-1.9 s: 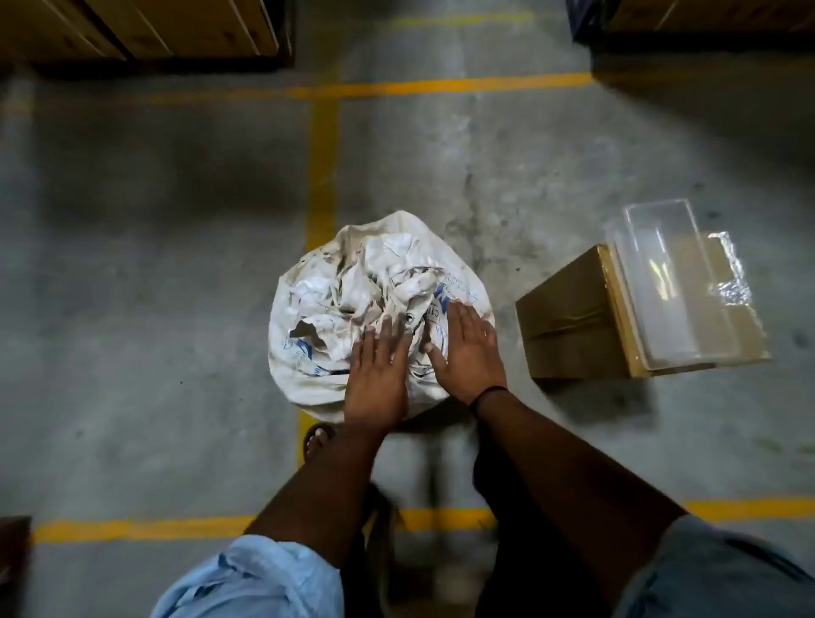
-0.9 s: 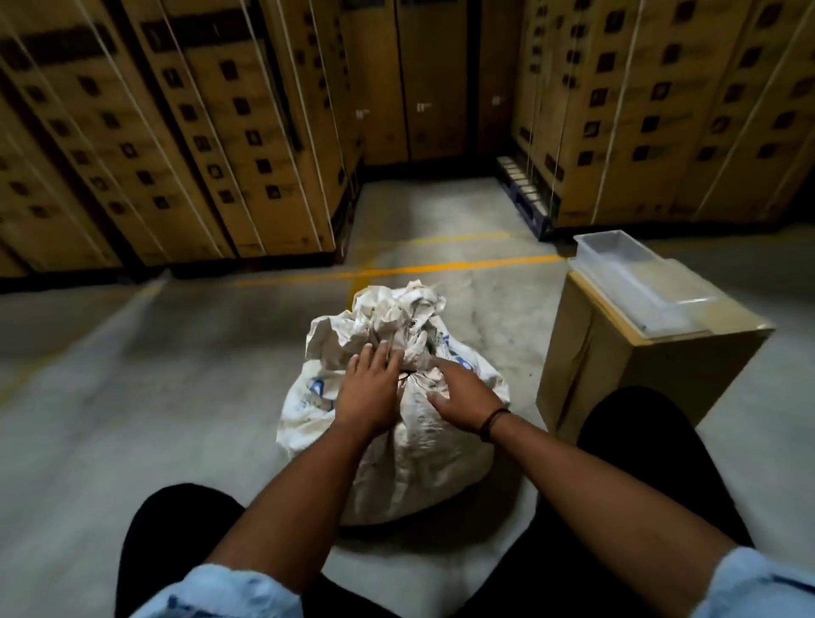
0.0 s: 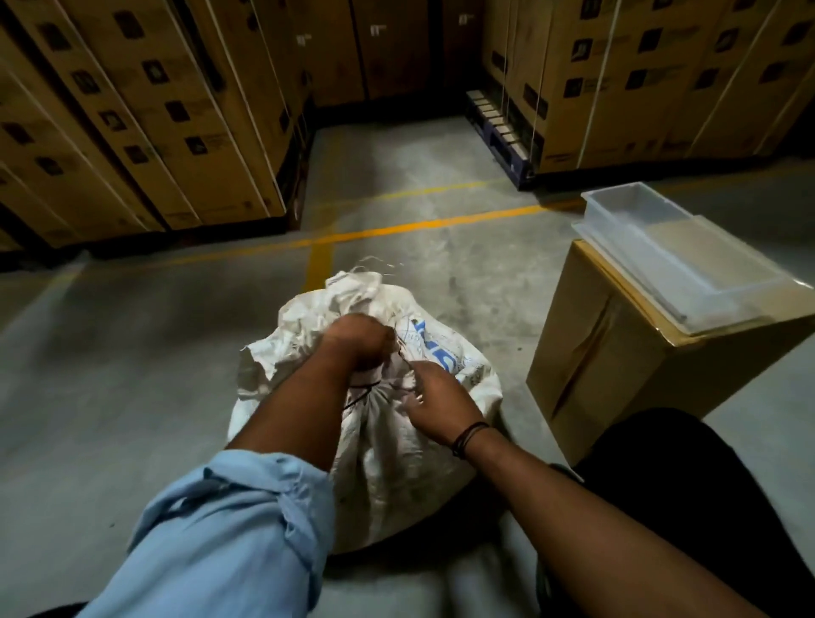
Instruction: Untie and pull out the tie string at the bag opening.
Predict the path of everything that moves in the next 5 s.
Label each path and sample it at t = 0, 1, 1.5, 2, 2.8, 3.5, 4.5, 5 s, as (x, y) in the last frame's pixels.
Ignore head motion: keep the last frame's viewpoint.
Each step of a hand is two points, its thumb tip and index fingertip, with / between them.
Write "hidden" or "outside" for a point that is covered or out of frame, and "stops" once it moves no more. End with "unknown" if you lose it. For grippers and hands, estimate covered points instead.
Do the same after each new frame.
white woven sack: (376, 401) (356, 430) (353, 428) (357, 428) stops
thin black tie string: (379, 386) (367, 439) (374, 439) (377, 444) (384, 454) (379, 438) (385, 445) (389, 451)
left hand: (396, 346)/(390, 341) (361, 477)/(360, 474) (346, 434)/(339, 438) (357, 435)/(353, 436) (381, 477)/(353, 438) (351, 464)/(353, 440) (372, 444)/(349, 437) (366, 446)/(352, 431)
right hand: (406, 399)/(406, 375) (375, 460)/(371, 435) (378, 442)/(382, 438) (377, 448)/(380, 457) (389, 459)/(391, 466) (381, 444)/(382, 451) (383, 463)/(385, 454) (385, 457)/(388, 462)

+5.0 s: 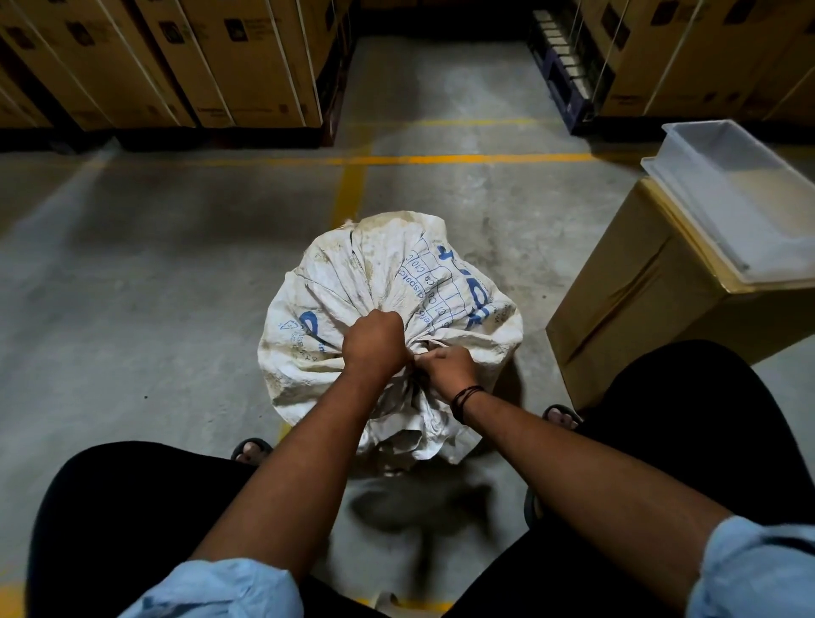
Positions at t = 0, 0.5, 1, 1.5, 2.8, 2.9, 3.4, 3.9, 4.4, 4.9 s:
left hand: (399, 349)/(387, 334) (402, 352)/(387, 348) (397, 352)/(387, 352) (400, 348)/(384, 364) (399, 356)/(387, 361) (403, 355)/(384, 361) (413, 355)/(379, 356) (420, 358)/(382, 338) (434, 362)/(379, 358) (396, 359)/(381, 366)
right hand: (414, 363)/(416, 369) (415, 366)/(413, 368) (417, 362)/(409, 358) (411, 361)/(412, 364) (410, 371)/(406, 361) (411, 372)/(407, 362) (413, 372)/(409, 364) (421, 374)/(416, 363) (422, 377)/(411, 364) (429, 383)/(409, 365)

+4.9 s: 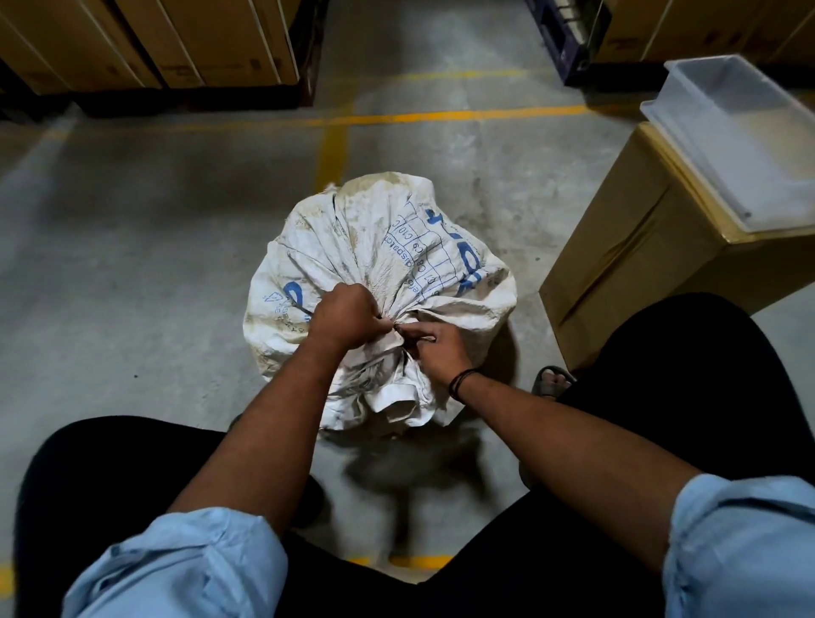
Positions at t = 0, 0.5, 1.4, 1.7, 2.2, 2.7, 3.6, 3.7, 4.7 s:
white woven sack: (379, 296) (381, 296) (382, 295) (382, 294) (386, 293) (380, 291) (381, 292) (381, 293) (359, 279)
thin black tie string: (399, 329) (397, 326) (400, 326) (412, 325) (396, 318) (377, 303) (386, 293) (390, 295) (397, 251)
left hand: (386, 326)/(370, 334) (386, 322)/(374, 332) (386, 321)/(377, 329) (417, 331)/(379, 316) (389, 305)/(378, 312) (351, 273)/(330, 265) (399, 295)/(365, 288) (402, 329)/(363, 304) (365, 245)/(364, 214)
right hand: (421, 349)/(400, 331) (401, 335)/(400, 331) (405, 296)/(402, 299) (419, 286)/(417, 289) (429, 291)/(424, 293) (409, 309)/(396, 302) (394, 301)/(391, 299) (391, 296)/(395, 294) (405, 244)/(401, 246)

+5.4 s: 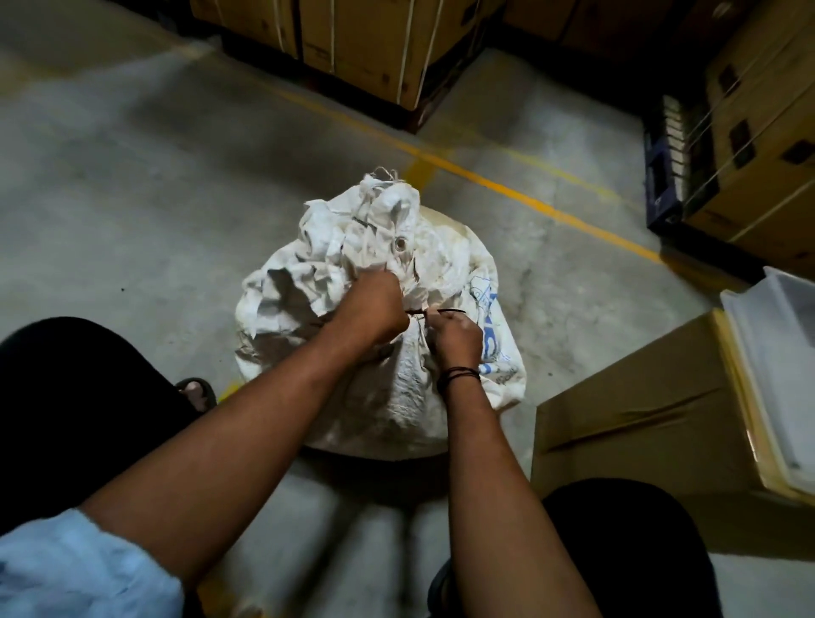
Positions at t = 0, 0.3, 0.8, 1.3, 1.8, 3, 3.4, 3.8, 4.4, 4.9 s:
thin black tie string: (425, 311) (423, 308) (423, 311) (425, 312) (414, 309) (411, 312) (412, 315) (409, 316) (400, 318) (398, 316)
left hand: (391, 313)/(388, 312) (399, 309)/(382, 304) (406, 310)/(385, 315) (414, 310)/(385, 316) (406, 308)/(387, 310) (405, 310)/(381, 309) (411, 307)/(387, 310) (406, 309)/(389, 301) (380, 306)/(377, 296) (392, 320)/(387, 316)
right hand: (431, 313)/(429, 315) (426, 310)/(423, 312) (425, 315)/(424, 316) (431, 315)/(428, 315) (421, 330)/(412, 305) (416, 325)/(410, 308) (417, 325)/(411, 309) (413, 326)/(409, 307) (413, 330)/(410, 311) (406, 325)/(406, 314)

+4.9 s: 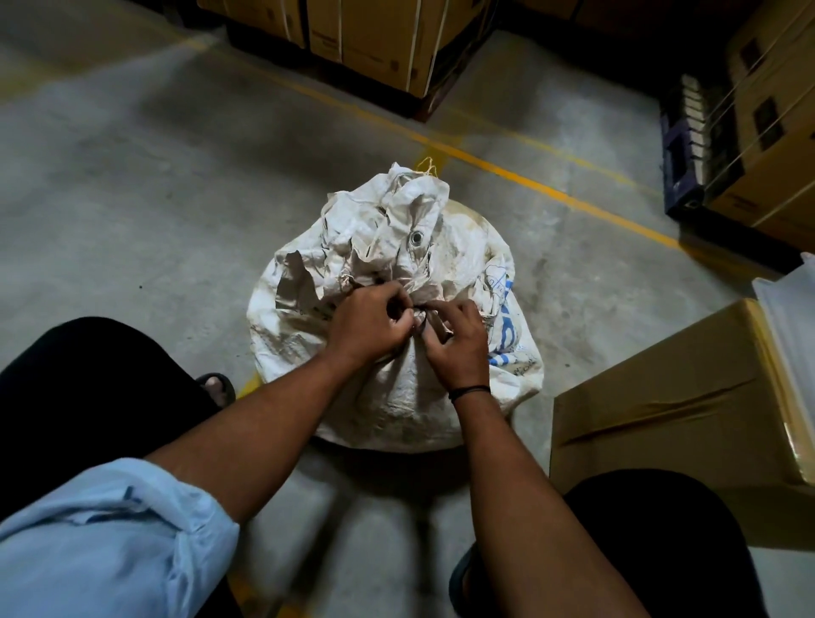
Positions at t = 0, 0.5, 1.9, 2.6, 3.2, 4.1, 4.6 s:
left hand: (413, 314)/(408, 310) (429, 312)/(424, 307) (424, 299)/(409, 303) (419, 299)/(403, 306) (417, 308)/(406, 313) (421, 303)/(407, 305) (417, 311)/(404, 312)
right hand: (427, 319)/(427, 307) (443, 306)/(439, 310) (431, 314)/(425, 298) (426, 303)/(421, 300) (432, 323)/(427, 307) (430, 320)/(425, 307) (424, 326)/(421, 311)

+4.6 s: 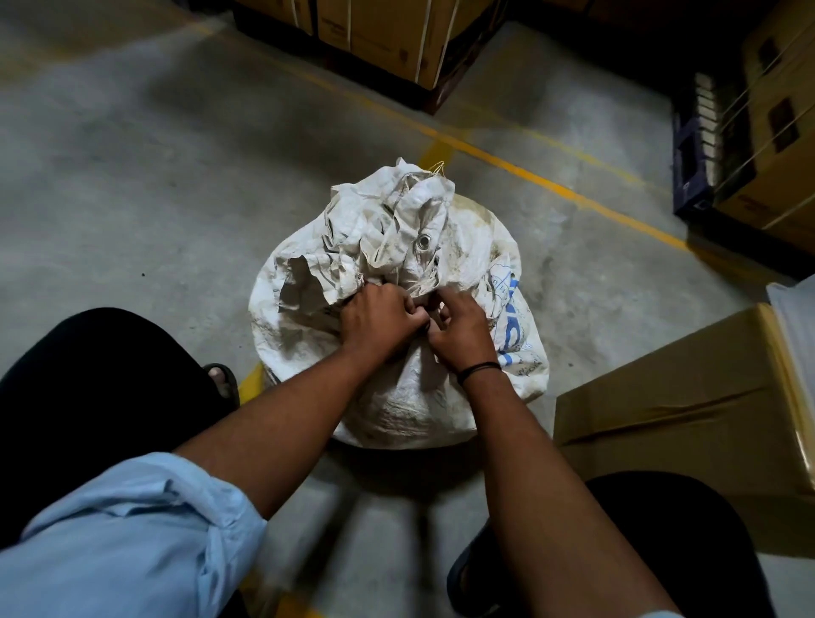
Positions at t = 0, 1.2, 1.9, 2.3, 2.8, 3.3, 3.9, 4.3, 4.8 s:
right hand: (431, 323)/(428, 308) (432, 315)/(429, 304) (431, 310)/(432, 311) (432, 302)/(424, 307) (450, 303)/(444, 310) (447, 300)/(442, 306) (436, 300)/(430, 305) (420, 310)/(416, 299) (426, 321)/(422, 304)

